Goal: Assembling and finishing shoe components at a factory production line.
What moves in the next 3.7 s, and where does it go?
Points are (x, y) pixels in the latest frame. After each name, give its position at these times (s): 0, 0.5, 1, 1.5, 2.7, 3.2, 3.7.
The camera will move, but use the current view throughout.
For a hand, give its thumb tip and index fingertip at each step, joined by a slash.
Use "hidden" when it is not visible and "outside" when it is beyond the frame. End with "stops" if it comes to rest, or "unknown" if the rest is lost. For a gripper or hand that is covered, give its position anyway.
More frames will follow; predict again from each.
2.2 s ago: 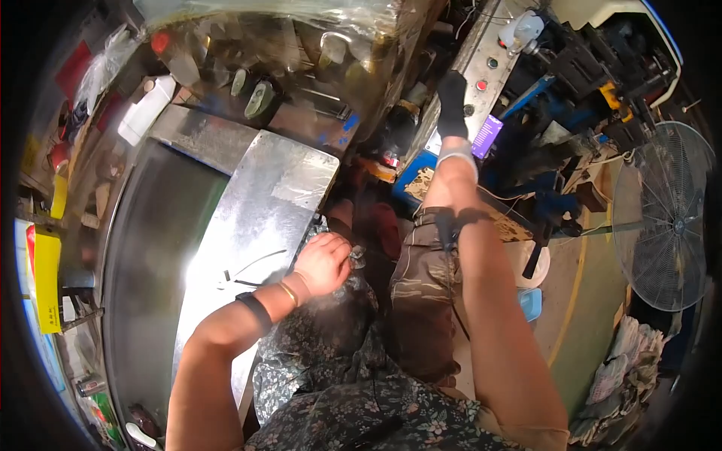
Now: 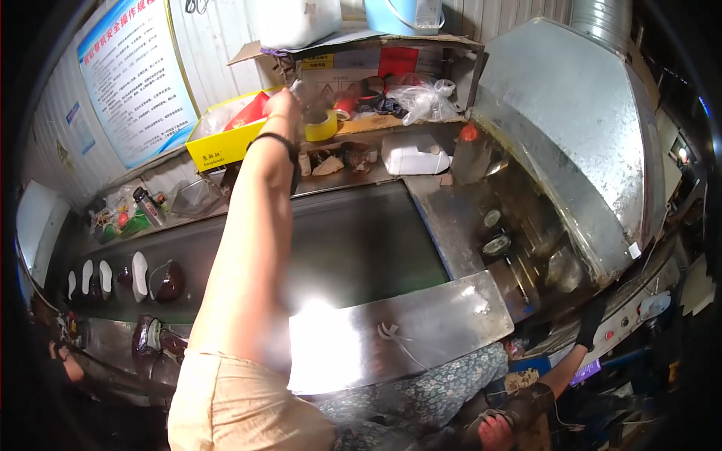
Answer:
dark brown shoe with white insole: (173, 343) (173, 343) (173, 343) (216, 365) (469, 433) (450, 424) (447, 419)
small white cloth: (294, 88) (318, 99) stops
left hand: (276, 90)/(281, 91) (289, 262)/(285, 249) (185, 313)/(167, 306) (218, 336)/(193, 317) (478, 397)/(487, 381) (453, 387)/(460, 375) (468, 374)/(474, 374)
right hand: (496, 429)/(494, 419) (483, 430)/(482, 423) (490, 426)/(495, 417) (478, 429)/(481, 424) (466, 407)/(486, 393) (456, 402)/(436, 399) (451, 410)/(458, 398)

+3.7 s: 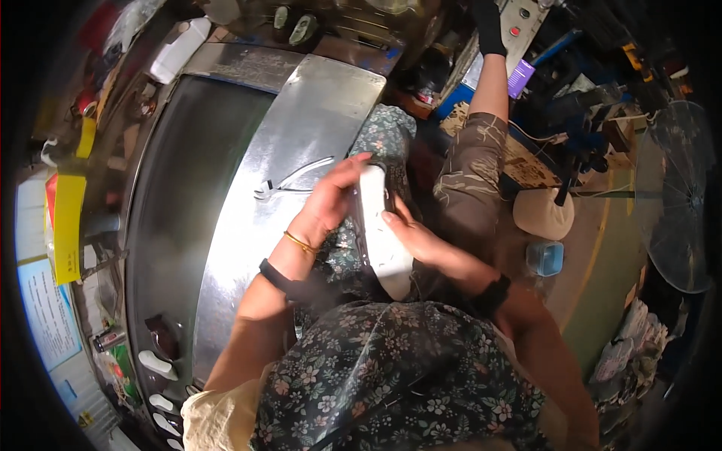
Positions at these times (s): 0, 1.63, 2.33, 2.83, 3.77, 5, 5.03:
dark brown shoe with white insole: (381, 231) (420, 234) (429, 240) (431, 244) (438, 230) (379, 293) (390, 295)
left hand: (359, 165)/(369, 156) (318, 152)/(350, 158) (319, 146)/(349, 155) (327, 145)/(356, 154) (333, 146)/(360, 154) (312, 159)/(327, 157) (315, 158)/(330, 159)
right hand: (385, 211)/(383, 191) (488, 272)/(485, 268) (477, 355)/(468, 349) (482, 340)/(477, 343) (469, 326)/(473, 330) (378, 248)/(380, 196) (381, 246)/(385, 195)

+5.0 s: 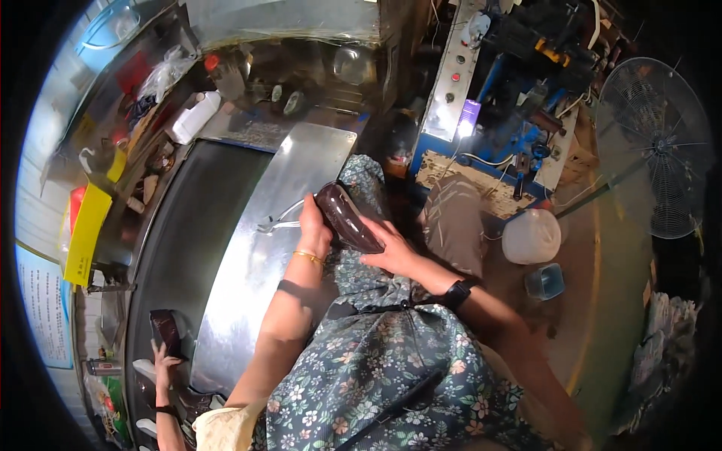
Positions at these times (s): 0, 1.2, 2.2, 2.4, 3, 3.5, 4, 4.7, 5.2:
dark brown shoe with white insole: (349, 219) (553, 73) (557, 77) (559, 75) hidden hidden (546, 91) stops
dark brown shoe with white insole: hidden hidden hidden hidden (210, 411) (202, 371) (320, 224) (349, 238) (358, 244)
left hand: (307, 198)/(319, 198) (342, 235)/(338, 227) (334, 237)/(331, 231) (338, 230)/(335, 224) (269, 264)/(256, 259) (199, 363)/(187, 358) (284, 228)/(282, 203) (359, 203)/(352, 181) (351, 207)/(347, 195)
right hand: (364, 259)/(362, 215) (543, 97)/(551, 79) (533, 103)/(544, 81) (536, 95)/(549, 77) unknown

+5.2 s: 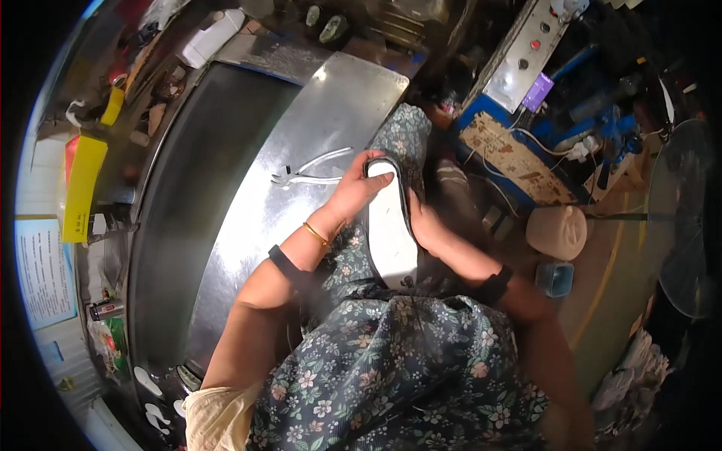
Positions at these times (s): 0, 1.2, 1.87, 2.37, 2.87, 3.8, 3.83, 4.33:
dark brown shoe with white insole: (390, 223) (375, 204) (392, 247) (408, 254) (415, 260) (418, 258) stops
metal lasting pliers: (307, 173) (307, 173) (347, 151) (455, 242) (451, 247) (448, 270) (453, 274) (438, 232)
left hand: (392, 176)/(388, 157) (377, 239)/(355, 188) (395, 262)/(382, 230) (411, 257)/(389, 241) (414, 254)/(402, 243) (431, 253)/(419, 235) (430, 250)/(418, 232) (400, 283)/(406, 233)
right hand: (407, 189)/(392, 209) (384, 176)/(404, 150) (369, 164)/(374, 177) (455, 262)/(462, 260) (470, 276)/(467, 277) (473, 315)/(464, 290) (477, 317)/(468, 290) (442, 267)/(446, 272)

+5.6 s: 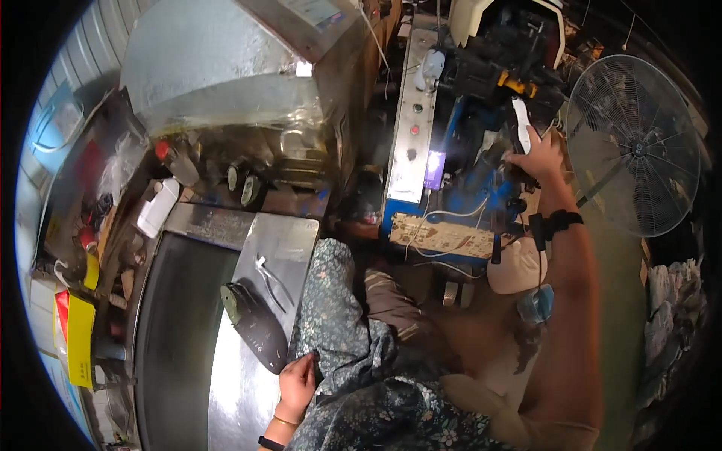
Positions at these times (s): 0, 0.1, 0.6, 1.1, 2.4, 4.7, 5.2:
dark brown shoe with white insole: (521, 127) (522, 127) (301, 298) (320, 303) (276, 183) stops
dark brown shoe with white insole: (255, 326) (255, 326) (255, 326) (242, 322) (526, 132) (460, 192) (460, 192)
dark brown shoe with white insole: hidden hidden hidden hidden hidden (220, 416) (343, 351)
left hand: (310, 365)/(311, 356) (316, 358)/(317, 350) (268, 279)/(297, 257) (266, 332)/(238, 321) (319, 343)/(317, 332) (248, 440)/(233, 418) (318, 300)/(341, 309)
right hand: (516, 152)/(526, 123) (517, 158)/(530, 128) (364, 343)/(360, 267) (362, 279)/(338, 280) (521, 138)/(525, 112) (296, 290)/(279, 274) (344, 349)/(329, 321)

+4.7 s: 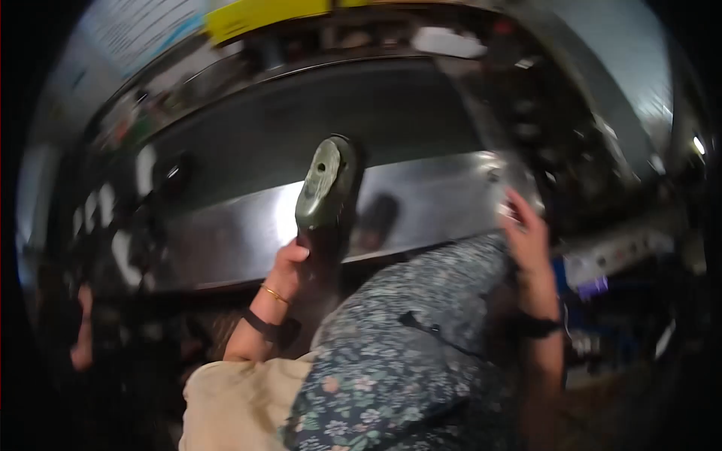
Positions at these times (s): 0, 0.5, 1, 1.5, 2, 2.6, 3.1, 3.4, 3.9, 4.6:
dark brown shoe with white insole: (325, 203) (512, 312) (487, 291) (474, 292) (483, 294) (469, 269) (480, 263) (483, 302) (470, 311) (429, 203)
left hand: (316, 249)/(326, 217) (543, 266)/(537, 288) (513, 263)/(517, 242) (501, 262)/(505, 248) (503, 261)/(507, 241) (483, 238)/(473, 236) (493, 242)/(489, 224) (496, 231)/(500, 241) (483, 258)/(486, 260) (438, 216)/(437, 171)
right hand: (529, 237)/(534, 214) (517, 312)/(542, 289) (495, 297)/(489, 291) (499, 282)/(486, 285) (498, 291)/(506, 278) (481, 263)/(495, 265) (481, 274)/(499, 244) (498, 320)/(509, 288) (496, 318)/(494, 311) (645, 347)/(659, 345)

